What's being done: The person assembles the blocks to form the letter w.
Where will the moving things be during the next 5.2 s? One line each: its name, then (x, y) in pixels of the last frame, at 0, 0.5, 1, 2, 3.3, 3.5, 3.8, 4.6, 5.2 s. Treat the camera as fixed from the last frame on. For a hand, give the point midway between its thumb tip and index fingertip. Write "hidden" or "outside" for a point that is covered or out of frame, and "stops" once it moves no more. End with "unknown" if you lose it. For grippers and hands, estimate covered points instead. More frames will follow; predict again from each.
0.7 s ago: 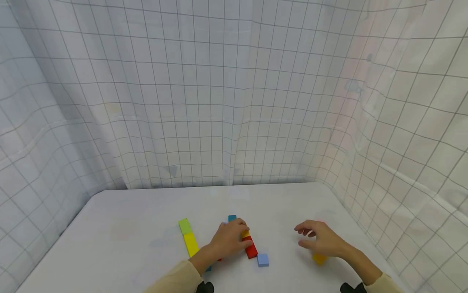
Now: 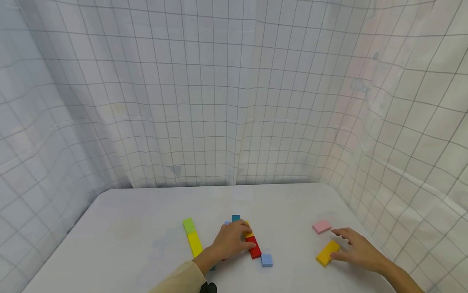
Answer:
long golden-yellow block: (328, 253) (327, 253) (326, 252) (315, 247) (280, 244) stops
right hand: (322, 242) (320, 251) (318, 253) (304, 245) (270, 242) (268, 242) (271, 242) (269, 243) (270, 239)

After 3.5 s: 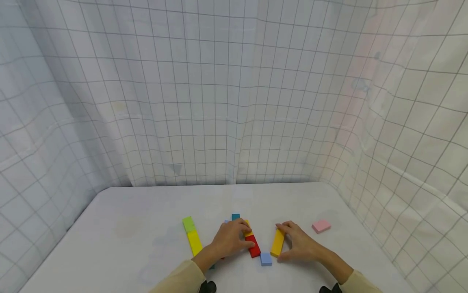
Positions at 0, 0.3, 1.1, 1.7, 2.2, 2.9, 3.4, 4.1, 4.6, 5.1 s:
pink block: (321, 225) (321, 225) (321, 225) (321, 225) (321, 225) (321, 225) (321, 226) (321, 224) (312, 219) (294, 216)
right hand: (268, 241) (271, 241) (269, 242) (270, 238) (280, 226) (305, 217) (312, 224) (312, 226) (301, 219) (284, 217)

